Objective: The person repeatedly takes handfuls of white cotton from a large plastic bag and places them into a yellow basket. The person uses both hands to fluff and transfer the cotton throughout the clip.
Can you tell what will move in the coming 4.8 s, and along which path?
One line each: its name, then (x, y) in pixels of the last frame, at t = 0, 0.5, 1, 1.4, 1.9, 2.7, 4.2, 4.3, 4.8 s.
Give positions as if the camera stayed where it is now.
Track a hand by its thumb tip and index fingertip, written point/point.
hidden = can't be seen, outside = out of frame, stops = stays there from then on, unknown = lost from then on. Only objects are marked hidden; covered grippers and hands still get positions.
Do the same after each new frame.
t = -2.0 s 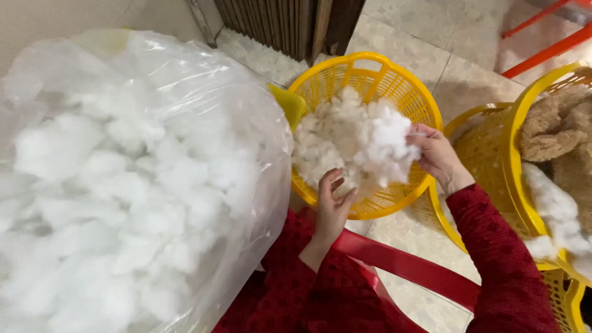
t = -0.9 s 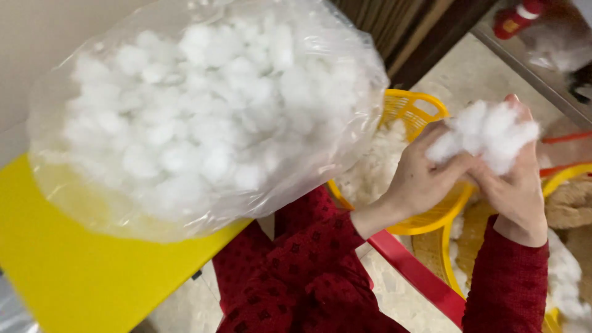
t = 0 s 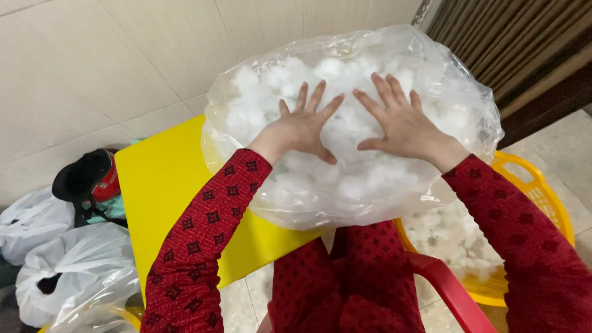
white cotton clump: hidden hidden hidden hidden hidden hidden outside outside (332, 122)
large clear plastic bag of cotton: (350, 128) (348, 135) (348, 134) (358, 118) stops
left hand: (326, 168)/(338, 101) (319, 180)/(330, 141) (318, 180)/(327, 142) (310, 160)/(329, 115) (333, 167)/(354, 133) (504, 250)/(518, 238) (564, 259)/(516, 190) (560, 247)/(503, 175) (294, 128)/(302, 111)
right hand: (360, 156)/(359, 98) (358, 173)/(349, 131) (359, 165)/(344, 129) (375, 154)/(351, 123) (398, 176)/(390, 145) (492, 206)/(523, 179) outside outside (390, 127)/(388, 88)

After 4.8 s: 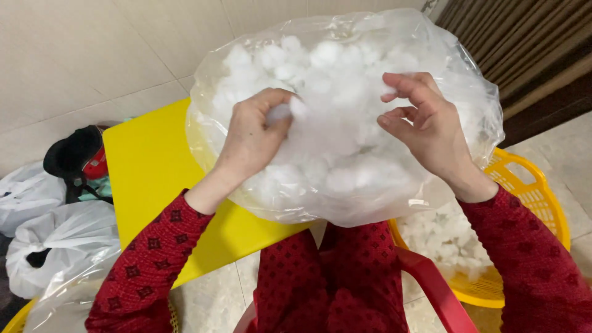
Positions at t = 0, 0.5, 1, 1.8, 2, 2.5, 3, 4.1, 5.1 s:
large clear plastic bag of cotton: (344, 118) (344, 118) (344, 118) (344, 118) (344, 118) (352, 131) (356, 128) (354, 141) (316, 118)
left hand: (284, 120)/(293, 103) (279, 152)/(285, 88) (309, 193)/(304, 178) (319, 193)/(308, 183) (319, 163)/(331, 123) (305, 187)/(309, 158) (305, 163)/(318, 133) (274, 134)/(285, 124) (449, 290)/(464, 276)
right hand: (384, 124)/(384, 83) (360, 134)/(366, 92) (322, 134)/(305, 95) (353, 161)/(341, 156) (358, 134)/(350, 103) (357, 166)/(363, 164) (366, 155)/(366, 142) (359, 143)/(364, 139) outside

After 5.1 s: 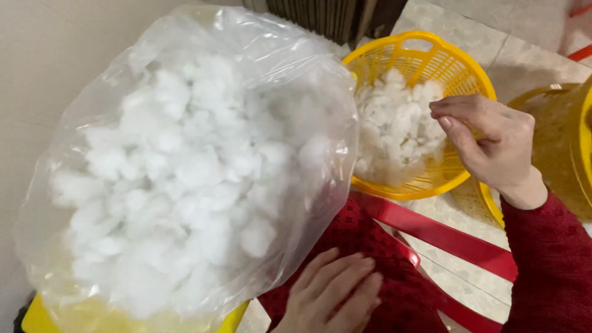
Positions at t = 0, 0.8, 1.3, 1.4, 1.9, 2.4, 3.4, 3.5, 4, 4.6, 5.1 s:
white cotton clump: hidden hidden (400, 164) (409, 173) (333, 188) hidden hidden hidden hidden hidden hidden
left hand: (375, 292)/(375, 281) (390, 188)/(386, 178) (371, 167)/(360, 152) (385, 168)/(371, 145) (370, 286)/(308, 225) (279, 284)/(256, 255) (382, 211)/(381, 191) (379, 191)/(377, 171) (379, 167)/(372, 150) (366, 160)/(358, 142) (393, 156)/(380, 134)
right hand: (449, 118)/(444, 113) (360, 160)/(359, 154) (402, 168)/(392, 166) (419, 186)/(407, 187) (338, 198)/(325, 185) (272, 212)/(244, 177) (383, 121)/(391, 85) (389, 134)/(397, 96) (386, 132)/(386, 128) (379, 147)/(368, 142) (455, 168)/(411, 163)

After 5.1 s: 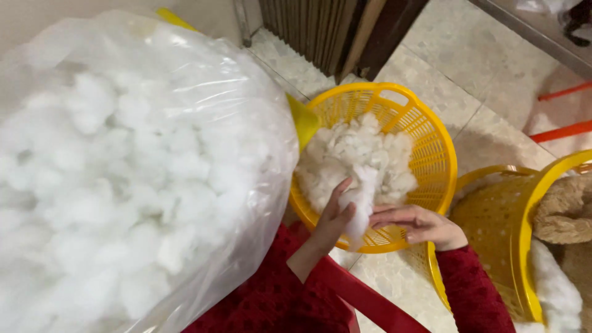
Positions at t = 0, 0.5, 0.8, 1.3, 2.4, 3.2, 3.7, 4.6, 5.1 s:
white cotton clump: (360, 203) outside outside hidden hidden hidden hidden hidden hidden
large clear plastic bag of cotton: (130, 180) (130, 180) (130, 180) (171, 188) (144, 226) (163, 201) (179, 180) (178, 173) (139, 178)
left hand: (357, 210)/(350, 182) outside (18, 279)/outside (119, 288)/(101, 229) (117, 272)/(106, 222) (175, 204)/(161, 165) (82, 188)/(53, 168) (83, 235)/(65, 182) (294, 316)/(310, 288)
right hand: (410, 240)/(373, 221) (359, 310)/(324, 287) (223, 327)/(201, 303) (165, 249)/(130, 209) (151, 237)/(133, 205) (61, 113)/outside (200, 233)/(171, 206) (171, 221)/(158, 206) (297, 262)/(275, 217)

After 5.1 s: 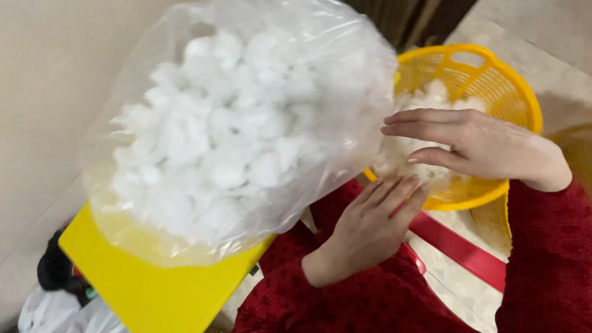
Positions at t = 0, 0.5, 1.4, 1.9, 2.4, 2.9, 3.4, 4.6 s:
white cotton clump: hidden hidden (427, 144) (432, 184) (195, 115) hidden hidden hidden
large clear plastic bag of cotton: (236, 130) (236, 130) (236, 130) (236, 130) (236, 130) (239, 144) (223, 133) (223, 133)
left hand: (404, 215)/(422, 187) (448, 174)/(453, 158) (434, 156)/(414, 126) (426, 208)/(427, 183) (195, 135)/(176, 109) (253, 106)/(254, 78) (229, 128)/(223, 82) (409, 213)/(431, 194)
right hand: (409, 163)/(385, 128) (472, 154)/(479, 145) (451, 153)/(438, 154) (472, 211)/(453, 197) (262, 129)/(242, 107) (269, 72)/(258, 59) (269, 169)/(247, 146) (412, 149)/(410, 145)

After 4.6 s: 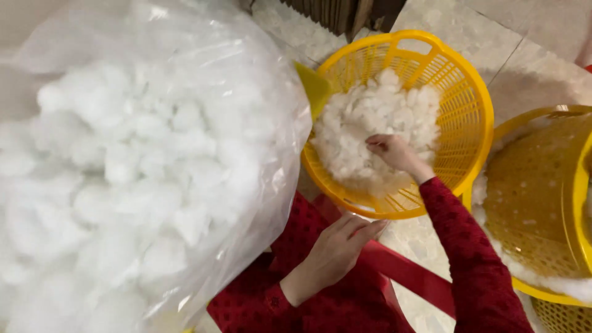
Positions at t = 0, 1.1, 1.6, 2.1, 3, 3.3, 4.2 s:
white cotton clump: hidden (362, 169) (118, 212) hidden hidden hidden hidden
large clear plastic bag of cotton: (134, 171) (134, 171) (134, 171) (150, 158) (145, 176) stops
left hand: (361, 243)/(382, 222) (361, 176)/(352, 148) (141, 234)/(115, 205) (149, 295)/(146, 286) (346, 245)/(348, 231) (357, 184)/(356, 171) (346, 157)/(363, 159)
right hand: (369, 148)/(367, 142) (393, 180)/(370, 170) (281, 273)/(258, 245) (181, 245)/(168, 239) (367, 201)/(344, 183) (367, 177)/(363, 166) (410, 179)/(395, 182)

